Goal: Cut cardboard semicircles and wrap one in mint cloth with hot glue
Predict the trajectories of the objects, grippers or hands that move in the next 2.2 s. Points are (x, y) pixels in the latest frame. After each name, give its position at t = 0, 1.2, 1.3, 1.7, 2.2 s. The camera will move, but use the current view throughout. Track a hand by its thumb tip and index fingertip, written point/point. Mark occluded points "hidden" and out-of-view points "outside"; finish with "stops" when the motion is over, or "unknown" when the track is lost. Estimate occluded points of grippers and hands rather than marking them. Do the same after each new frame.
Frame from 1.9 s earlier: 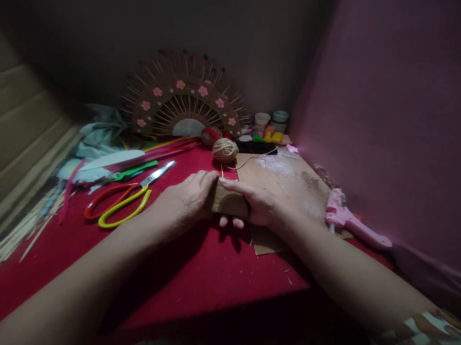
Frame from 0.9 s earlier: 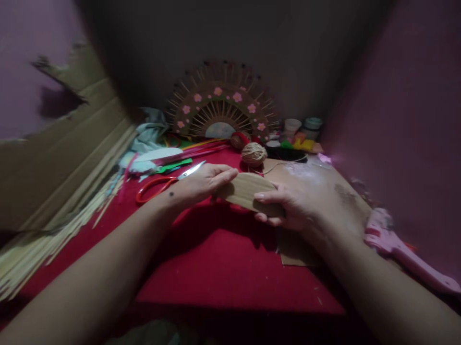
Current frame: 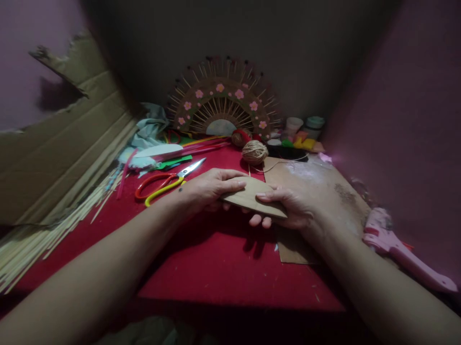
brown cardboard semicircle: (252, 196) (244, 193) (242, 195) (234, 195) (225, 191)
left hand: (250, 183)/(253, 182) (244, 181)/(241, 189) (245, 182)/(241, 191) (187, 177)/(184, 170) (154, 181)/(156, 175)
right hand: (256, 199)/(242, 194) (242, 213)/(248, 173) (246, 211)/(246, 175) (241, 212)/(242, 181) (235, 203)/(231, 174)

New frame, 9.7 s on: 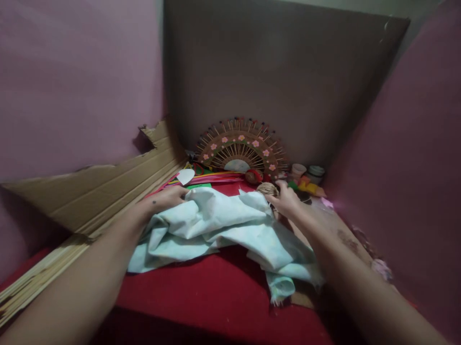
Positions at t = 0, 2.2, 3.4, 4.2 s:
mint cloth: (223, 227) (244, 206) (237, 227) (235, 232)
left hand: (194, 205)/(191, 202) (177, 217)/(177, 200) (143, 226)/(146, 213) (170, 227)/(166, 227)
right hand: (266, 197)/(272, 188) (256, 226)/(250, 233) unknown

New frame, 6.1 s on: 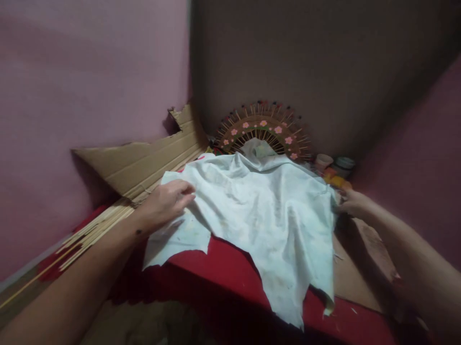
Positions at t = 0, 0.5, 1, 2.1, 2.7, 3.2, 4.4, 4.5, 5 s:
brown cardboard semicircle: hidden hidden (334, 161) (211, 198) (211, 193) (207, 196) (215, 191) (216, 193) (220, 211)
mint cloth: (256, 211) (265, 213) (257, 212) (273, 216) (273, 216) (270, 214) (270, 216) (267, 218) (265, 218)
left hand: (194, 194)/(194, 195) (178, 231)/(178, 223) (176, 232)/(172, 237) (173, 323)/(197, 264) (168, 247)/(177, 244) (173, 258)/(167, 270) (161, 250)/(155, 238) (152, 249)/(144, 242) (143, 249)/(144, 237)

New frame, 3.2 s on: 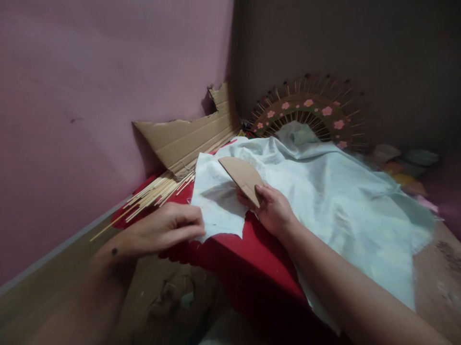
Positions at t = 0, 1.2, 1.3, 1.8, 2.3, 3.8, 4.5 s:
brown cardboard semicircle: (242, 177) (251, 172) (251, 175) (254, 193) (239, 182) (204, 213) (197, 219)
mint cloth: (317, 203) (315, 205) (313, 206) (309, 206) (305, 202) (301, 201) (292, 198)
left hand: (210, 228)/(205, 238) (199, 220)/(192, 209) (192, 218)/(184, 210) (184, 216)/(184, 207) (176, 223)/(181, 207) (186, 214)/(181, 203) (180, 213)/(181, 205)
right hand: (256, 186)/(253, 184) (262, 183)/(262, 183) (262, 183)/(263, 185) (271, 192)/(279, 208) (255, 184)/(252, 180) (231, 209)/(223, 195) (212, 230)/(197, 214)

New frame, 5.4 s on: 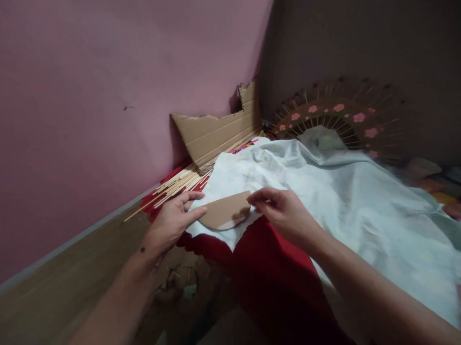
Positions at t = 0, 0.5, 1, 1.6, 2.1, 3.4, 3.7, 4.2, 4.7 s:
brown cardboard semicircle: (224, 211) (223, 210) (220, 215) (217, 217) (217, 226) (218, 238) (217, 235) (216, 233) (215, 238)
mint cloth: (335, 206) (330, 212) (326, 210) (323, 210) (323, 210) (326, 215) (325, 215) (323, 213) (318, 211)
left hand: (212, 207)/(205, 196) (210, 206)/(201, 196) (207, 210)/(200, 203) (203, 214)/(196, 207) (201, 220)/(196, 211) (205, 236)/(206, 219) (202, 234)/(204, 225) (200, 233)/(204, 225) (203, 241)/(206, 230)
right hand: (257, 207)/(246, 206) (244, 229)/(243, 238) (224, 237)/(219, 234) (226, 253)/(233, 239) (227, 247)/(227, 229) (231, 276)/(238, 252) (235, 271)/(241, 249) (231, 240)/(231, 235) (222, 227)/(217, 219)

